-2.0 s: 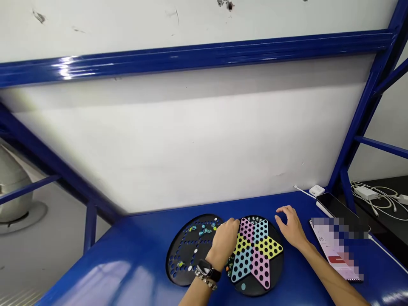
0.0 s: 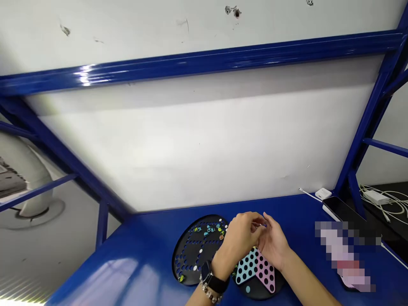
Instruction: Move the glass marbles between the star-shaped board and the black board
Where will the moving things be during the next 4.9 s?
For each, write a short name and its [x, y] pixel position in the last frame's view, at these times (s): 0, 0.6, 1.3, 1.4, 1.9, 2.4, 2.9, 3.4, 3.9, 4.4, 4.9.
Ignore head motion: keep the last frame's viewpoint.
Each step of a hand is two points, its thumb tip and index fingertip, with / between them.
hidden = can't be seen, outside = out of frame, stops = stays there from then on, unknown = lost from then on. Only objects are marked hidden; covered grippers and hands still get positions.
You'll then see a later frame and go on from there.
handful of blue glass marbles: [262, 226] [275, 227] [271, 230] [270, 230] [267, 232] [225, 229] hidden hidden hidden hidden hidden
handful of green glass marbles: [258, 220] [258, 220] hidden hidden hidden hidden hidden hidden [262, 221] [262, 219] [275, 215]
left hand: [261, 227]/[267, 223] [234, 230]/[240, 236] [260, 224]/[264, 222] [252, 221]/[257, 220] [247, 217]/[249, 215] [221, 259]/[225, 251] [215, 267]/[218, 258] [262, 220]/[263, 219] [260, 222]/[259, 216] [256, 218]/[260, 217] [264, 206]/[264, 206]
right hand: [260, 212]/[255, 220] [272, 212]/[269, 218] unknown

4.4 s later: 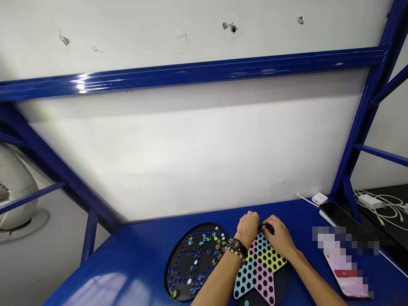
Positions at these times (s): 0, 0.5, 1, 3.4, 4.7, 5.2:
handful of green glass marbles: [261, 227] [273, 223] [281, 225] hidden hidden hidden
green and orange glass marbles: [231, 277] [231, 277] [231, 277] [231, 277] hidden [231, 269]
left hand: [255, 226]/[258, 224] [263, 213]/[263, 214] [260, 228]/[266, 228] unknown
right hand: [264, 226]/[262, 226] [271, 215]/[269, 218] [274, 211]/[275, 220] [232, 219]/[234, 221] [271, 225]/[275, 235] [273, 225]/[276, 235]

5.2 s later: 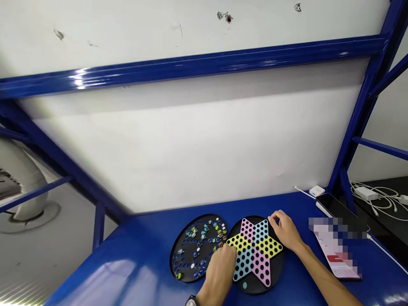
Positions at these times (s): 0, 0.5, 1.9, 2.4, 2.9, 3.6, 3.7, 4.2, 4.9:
green and orange glass marbles: [229, 254] [222, 244] [214, 247] [227, 267] [226, 254] [201, 247] [201, 246] hidden hidden
left hand: [223, 257]/[232, 261] [220, 245]/[221, 244] [214, 243]/[216, 249] [225, 275]/[233, 268] [218, 267]/[229, 263] [195, 252]/[203, 246] [194, 251]/[202, 241] [240, 269]/[239, 248] [247, 265]/[247, 240]
right hand: [269, 216]/[273, 225] [270, 216]/[273, 225] [268, 219]/[272, 227] [268, 220]/[272, 228] [268, 221]/[272, 228] [267, 221]/[271, 229] [267, 221]/[271, 229] [263, 233]/[261, 226] [262, 256]/[261, 230]

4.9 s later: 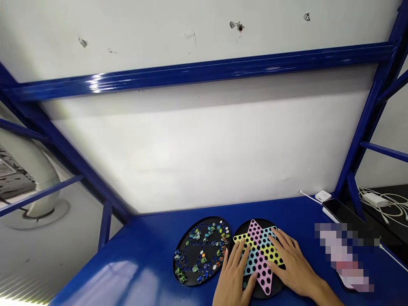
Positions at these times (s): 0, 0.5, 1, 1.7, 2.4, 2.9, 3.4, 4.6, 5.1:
red glass marbles: [222, 247] [222, 247] [222, 247] [230, 244] [234, 261] stops
left hand: [252, 271]/[251, 245] [205, 271]/[208, 258] [218, 257]/[224, 246] [230, 246]/[234, 246] [223, 243]/[227, 240] [232, 251]/[235, 245] [208, 272]/[214, 262] [174, 254]/[179, 243] [201, 264]/[205, 264]

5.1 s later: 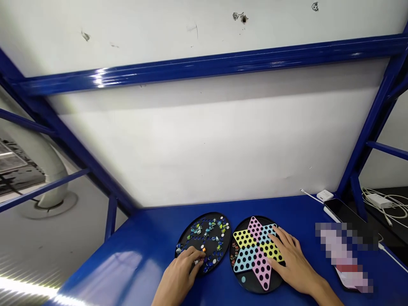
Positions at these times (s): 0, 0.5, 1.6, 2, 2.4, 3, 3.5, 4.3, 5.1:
yellow-green glass marbles: hidden hidden hidden [223, 229] [223, 229] [223, 229] [223, 229] [242, 226] [243, 228]
left hand: [202, 257]/[206, 258] [228, 248]/[232, 251] [238, 251]/[242, 234] [210, 242]/[218, 231] [221, 249]/[226, 248] [226, 256]/[236, 250] [214, 236]/[221, 226] [243, 226]/[248, 225] [197, 228]/[202, 227]

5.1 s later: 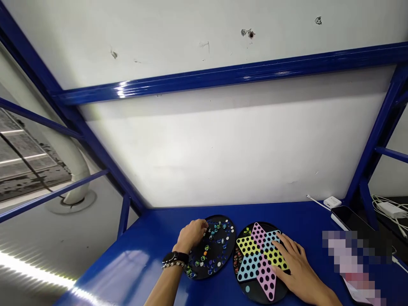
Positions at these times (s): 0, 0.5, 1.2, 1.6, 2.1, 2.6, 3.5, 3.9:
left hand: [203, 230]/[207, 229] [236, 227]/[239, 225] [187, 251]/[196, 245] [207, 250]/[209, 243] [212, 234]/[212, 241] [235, 232]/[237, 229] [199, 255]/[203, 249] [187, 268]/[190, 265]

